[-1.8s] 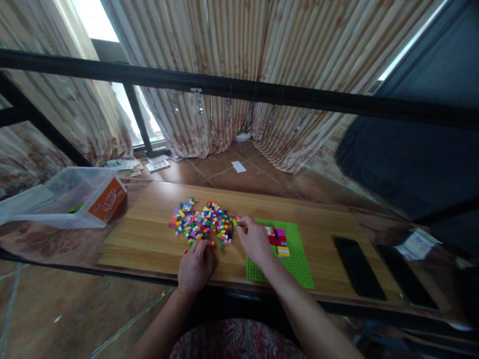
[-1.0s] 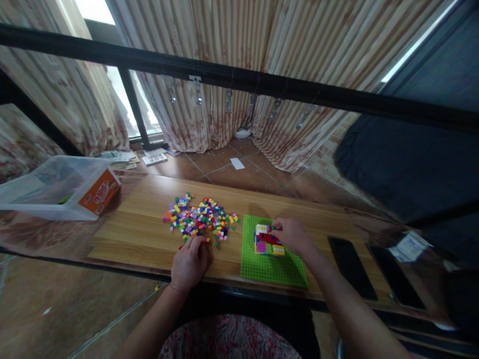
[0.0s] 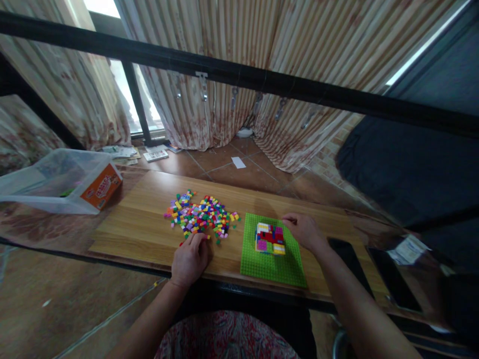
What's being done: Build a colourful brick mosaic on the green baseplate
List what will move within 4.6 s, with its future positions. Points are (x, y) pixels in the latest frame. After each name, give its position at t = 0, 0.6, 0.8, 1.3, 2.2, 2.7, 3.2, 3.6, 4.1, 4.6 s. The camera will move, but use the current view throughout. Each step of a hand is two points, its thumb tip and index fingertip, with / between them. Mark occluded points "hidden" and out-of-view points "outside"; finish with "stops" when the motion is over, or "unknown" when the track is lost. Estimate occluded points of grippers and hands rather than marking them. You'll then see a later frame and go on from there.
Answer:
green baseplate with brick mosaic: (272, 249) (272, 249) (272, 249) (272, 249) (270, 247) (272, 238) (268, 232) stops
small yellow brick: hidden hidden hidden hidden hidden hidden hidden hidden (229, 222) (291, 228)
right hand: (283, 221)/(278, 222) (274, 225)/(269, 228) (274, 224)/(269, 229) (299, 244)/(289, 239) (273, 261)/(285, 241) (293, 248)/(286, 218) (290, 232)/(275, 209) (241, 217)/(239, 216) (233, 226)/(226, 227) (289, 230)/(288, 226)

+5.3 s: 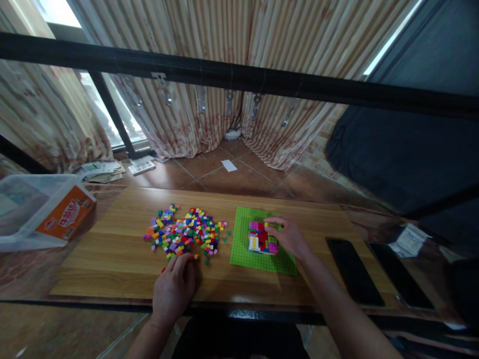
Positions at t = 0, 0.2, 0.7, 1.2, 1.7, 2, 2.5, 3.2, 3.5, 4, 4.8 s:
right hand: (266, 227)/(263, 223) (265, 227)/(262, 223) (263, 227)/(260, 223) (268, 222)/(263, 219) (264, 224)/(260, 225) (263, 224)/(259, 226) (266, 222)/(260, 227) (260, 228)/(259, 226) (229, 231)/(224, 228) (222, 230)/(220, 232) (213, 238)/(211, 230)

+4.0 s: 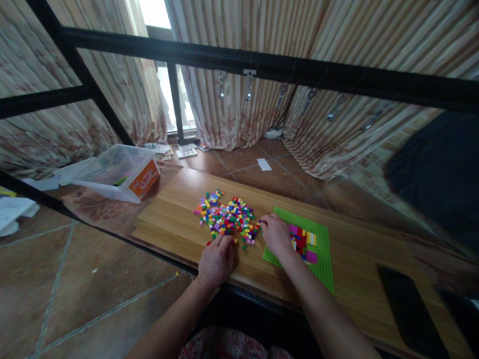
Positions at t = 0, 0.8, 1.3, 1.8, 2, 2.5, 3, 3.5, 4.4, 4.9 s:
small yellow brick: hidden hidden (262, 221) (257, 227) (256, 227) (256, 226) hidden hidden (257, 221) (285, 240)
left hand: (231, 245)/(234, 244) (232, 244)/(233, 242) (233, 240)/(232, 234) (258, 229)/(259, 230) (257, 229)/(259, 229) (254, 228)/(260, 229) (259, 224)/(262, 226) (255, 223)/(260, 226) (260, 220)/(255, 220) (273, 231)/(266, 235)
right hand: (261, 222)/(257, 224) (252, 227)/(250, 219) (259, 224)/(257, 219) (258, 232)/(253, 224) (259, 230)/(252, 224) (260, 229)/(253, 224) (262, 227)/(255, 221) (262, 227)/(255, 220) (261, 224)/(253, 219) (285, 243)/(282, 235)

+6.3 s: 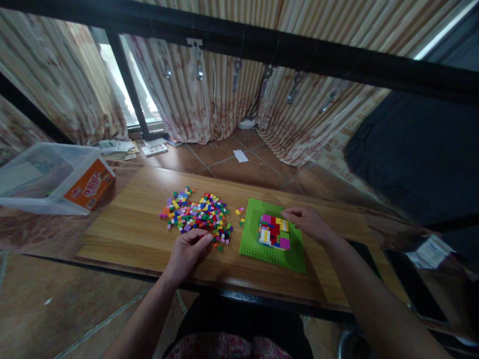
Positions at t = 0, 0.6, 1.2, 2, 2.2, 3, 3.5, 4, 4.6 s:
small green brick: hidden hidden hidden (209, 240) (209, 243) (285, 226) (279, 223) (279, 223) hidden
left hand: (214, 237)/(211, 241) (211, 236)/(210, 245) (207, 239)/(209, 231) (211, 246)/(211, 241) (209, 247)/(210, 243) (210, 241)/(210, 237) (210, 241)/(210, 237) (210, 240)/(210, 236) (206, 241)/(207, 235)
right hand: (283, 215)/(280, 218) (277, 220)/(278, 222) (304, 228)/(293, 232) (210, 243)/(208, 239) (209, 245)/(207, 245) (289, 228)/(286, 227) (281, 224)/(280, 223) (280, 223)/(279, 222) unknown

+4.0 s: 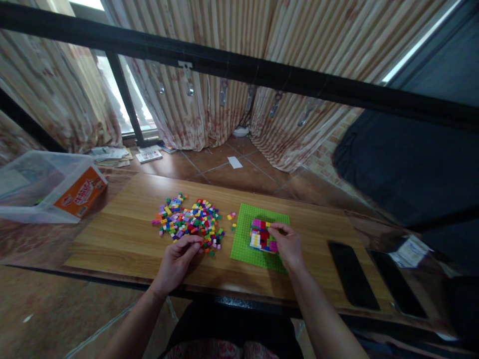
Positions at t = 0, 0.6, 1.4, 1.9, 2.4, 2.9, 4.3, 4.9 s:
small purple brick: hidden hidden hidden hidden hidden hidden (237, 231) (268, 229)
left hand: (201, 246)/(202, 242) (197, 246)/(199, 241) (200, 249)/(207, 244) (201, 260)/(208, 262) (201, 261)/(207, 264) (205, 269)/(206, 275) (205, 259)/(210, 264) (205, 258)/(210, 262)

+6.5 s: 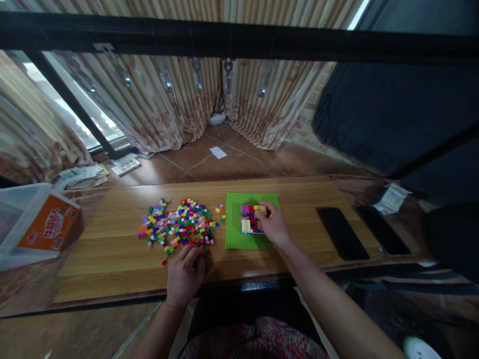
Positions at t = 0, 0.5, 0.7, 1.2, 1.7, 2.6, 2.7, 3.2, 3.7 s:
small blue-violet brick: hidden hidden hidden hidden hidden (229, 233) (249, 230) (261, 232) (231, 262)
left hand: (199, 256)/(205, 257) (199, 256)/(205, 259) (197, 259)/(205, 262) (195, 264)/(201, 267) (198, 264)/(203, 268) (198, 260)/(203, 263) (197, 260)/(203, 263) (196, 257)/(202, 254) (233, 266)/(236, 268)
right hand: (257, 212)/(257, 204) (287, 213)/(282, 211) (274, 228)/(270, 225) (217, 250)/(210, 250) (215, 226)/(207, 225) (228, 235)/(222, 229) (244, 234)/(240, 226) (258, 236)/(256, 226) (235, 268)/(233, 261)

